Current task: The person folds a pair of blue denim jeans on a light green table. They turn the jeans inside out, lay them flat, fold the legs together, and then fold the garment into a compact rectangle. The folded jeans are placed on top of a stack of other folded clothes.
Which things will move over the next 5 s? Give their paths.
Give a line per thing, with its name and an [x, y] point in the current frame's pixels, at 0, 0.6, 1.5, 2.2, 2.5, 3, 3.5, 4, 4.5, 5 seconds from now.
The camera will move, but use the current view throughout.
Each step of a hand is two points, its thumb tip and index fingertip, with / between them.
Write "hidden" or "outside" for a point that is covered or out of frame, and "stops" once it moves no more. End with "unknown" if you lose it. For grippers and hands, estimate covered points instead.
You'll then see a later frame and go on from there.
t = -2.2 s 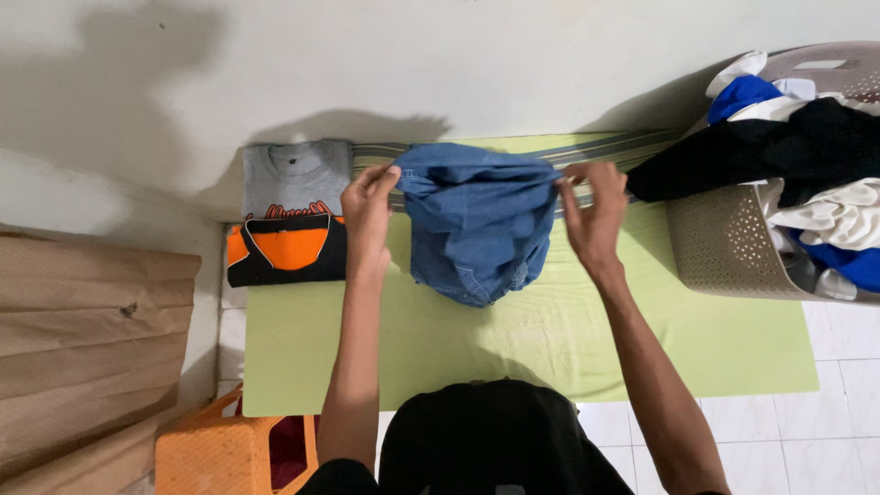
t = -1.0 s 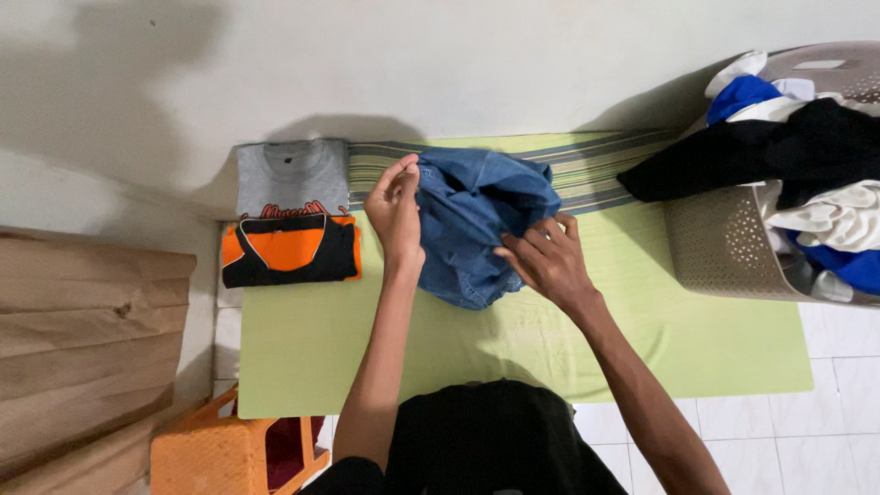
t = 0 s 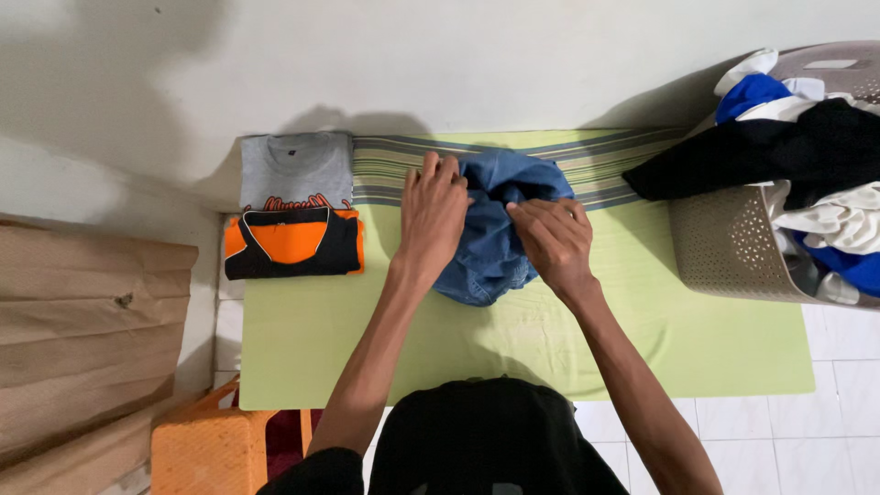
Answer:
blue denim jeans: [490, 224] [488, 233] [479, 231] [493, 220] [495, 223] [479, 222] [478, 234] [477, 235] [507, 216] [500, 222]
left hand: [470, 201]/[457, 191] [472, 208]/[469, 200] [425, 180]/[426, 171] [519, 241]/[496, 222] [470, 205]/[467, 197] [415, 192]/[414, 188] [446, 206]/[446, 198] [434, 187]/[437, 183] [496, 229]/[483, 222] [505, 213]/[476, 192]
right hand: [517, 216]/[512, 208] [529, 192]/[521, 182] [521, 193]/[520, 184] [519, 181]/[522, 153] [521, 186]/[529, 154] [546, 189]/[544, 183] [502, 203]/[489, 179] [494, 193]/[497, 178] [528, 135]/[534, 131] [517, 140]/[508, 144]

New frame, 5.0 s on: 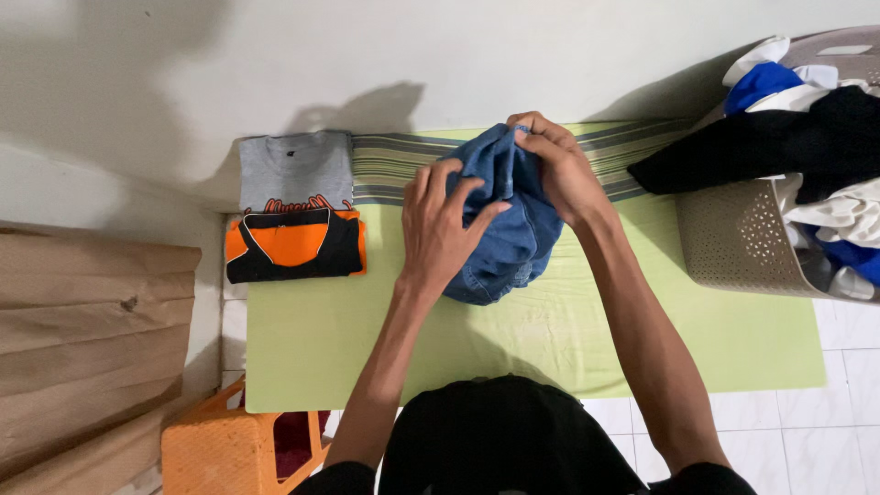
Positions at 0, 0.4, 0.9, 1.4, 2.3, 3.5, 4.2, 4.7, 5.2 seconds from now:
blue denim jeans: [502, 217] [503, 222] [483, 230] [476, 236] [487, 242] [488, 221] [510, 216] [505, 216] [531, 231]
left hand: [506, 208]/[477, 187] [506, 192]/[486, 177] [468, 169]/[461, 178] [467, 175]/[465, 175] [476, 187]/[478, 180] [436, 164]/[438, 180] [459, 205]/[447, 178] [441, 208]/[428, 204] [547, 215]/[538, 205]
right hand: [518, 133]/[509, 137] [508, 140]/[497, 145] [495, 187]/[494, 168] [479, 200]/[483, 187] [495, 192]/[517, 178] [525, 206]/[543, 137] [605, 185]/[638, 150] [535, 207]/[534, 201] [560, 205]/[559, 173]

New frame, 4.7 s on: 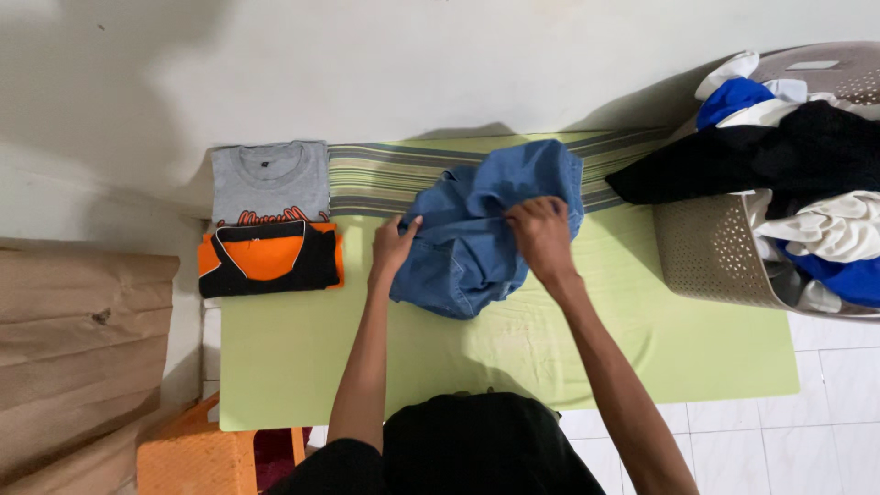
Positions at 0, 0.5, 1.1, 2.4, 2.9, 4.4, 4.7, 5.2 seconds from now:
blue denim jeans: [481, 228] [504, 246] [518, 245] [508, 236] [494, 235] [518, 223] stops
left hand: [419, 220]/[406, 216] [519, 230]/[511, 219] [449, 219]/[433, 204] [454, 203]/[459, 184] [439, 163]/[435, 169] [482, 276]/[427, 218] [467, 245]/[426, 210] [402, 199]/[396, 186]
right hand: [509, 221]/[507, 215] [531, 219]/[530, 187] [596, 211]/[593, 203] [522, 193]/[515, 181] [461, 224]/[493, 204] [595, 165]/[586, 151] [614, 171]/[597, 149] [588, 182]/[616, 168]

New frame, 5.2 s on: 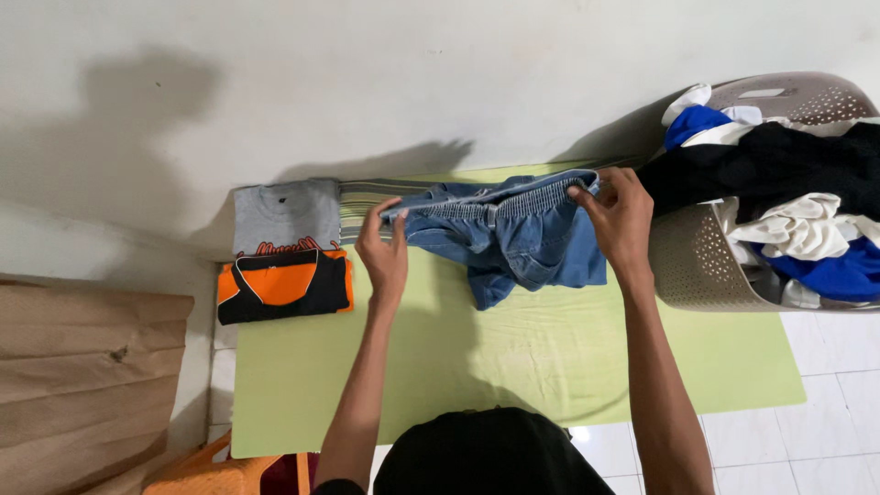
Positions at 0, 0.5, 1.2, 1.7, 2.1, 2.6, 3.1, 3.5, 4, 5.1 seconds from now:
blue denim jeans: [512, 231] [480, 213] [487, 235] [499, 251] [497, 252] [505, 245] [490, 246] [484, 245] [473, 235] [443, 270]
left hand: [403, 213]/[397, 202] [359, 161]/[355, 160] [356, 178]/[367, 175] [461, 186]/[460, 200] [482, 184]/[481, 161] [495, 235]/[463, 187] [463, 201]/[441, 204] [437, 188]/[402, 196] [390, 183]/[367, 167] [361, 237]/[343, 213]
right hand: [572, 191]/[595, 177] [566, 176]/[579, 160] [578, 202]/[581, 197] [504, 229]/[494, 210] [484, 224]/[483, 208] [493, 187]/[496, 175] [491, 205]/[498, 194] [492, 232]/[493, 217] [481, 278]/[477, 242] [469, 211]/[492, 183]

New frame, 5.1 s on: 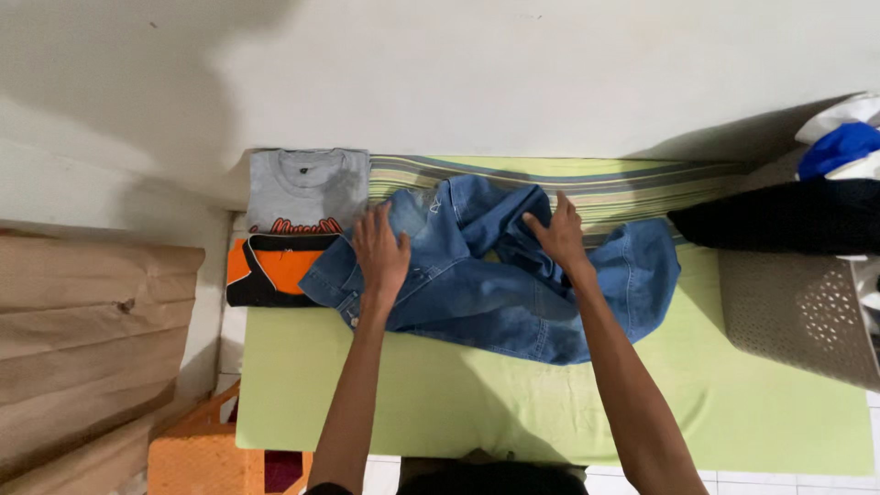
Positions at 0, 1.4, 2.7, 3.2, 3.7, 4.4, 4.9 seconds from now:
blue denim jeans: [488, 282] [518, 253] [511, 268] [520, 265] [503, 262] [500, 264] [503, 249]
left hand: [400, 233]/[383, 205] [500, 256]/[487, 231] [445, 258]/[448, 244] [453, 277]/[451, 267] [441, 210]/[443, 193] [434, 180]/[430, 178] [433, 173]/[427, 155]
right hand: [526, 214]/[558, 186] [659, 222]/[676, 202] [707, 204]/[707, 203] [695, 251]/[714, 239] [659, 215]/[671, 201] [651, 173]/[655, 166] [646, 174]/[657, 159]

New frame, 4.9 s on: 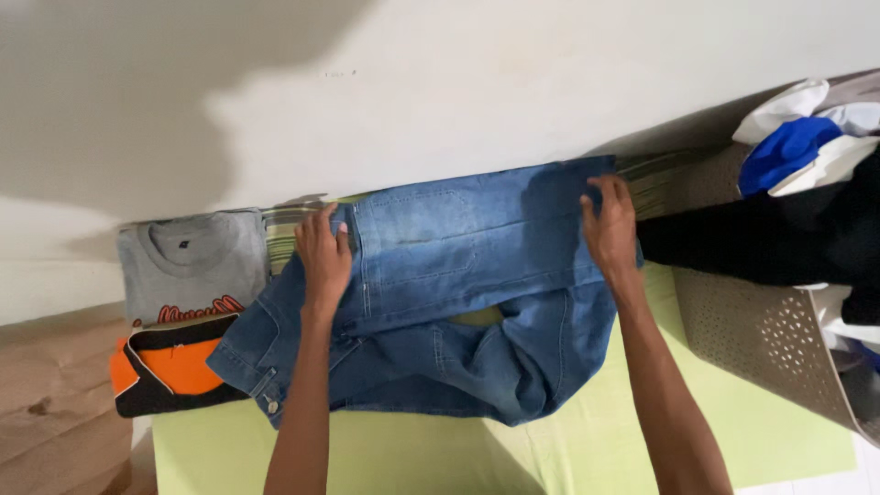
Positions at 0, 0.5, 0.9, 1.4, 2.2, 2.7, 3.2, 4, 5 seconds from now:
blue denim jeans: [433, 302] [440, 305] [420, 310] [438, 340] [421, 341] [434, 350] [463, 371] [472, 391] [460, 342]
left hand: [343, 223]/[334, 203] [398, 333]/[390, 315] [418, 414]/[396, 393] [386, 424]/[390, 415] [435, 439]/[441, 418] [492, 426]/[493, 399] [532, 491]/[520, 434] [487, 466]/[477, 449] outside/[506, 480]
right hand: [587, 196]/[596, 178] [593, 297]/[625, 282] [597, 316]/[616, 299] [682, 362]/[709, 350] [635, 364]/[681, 345] [670, 381]/[683, 374] [760, 442]/[775, 431] [796, 399]/[797, 393] [737, 436]/[742, 429]

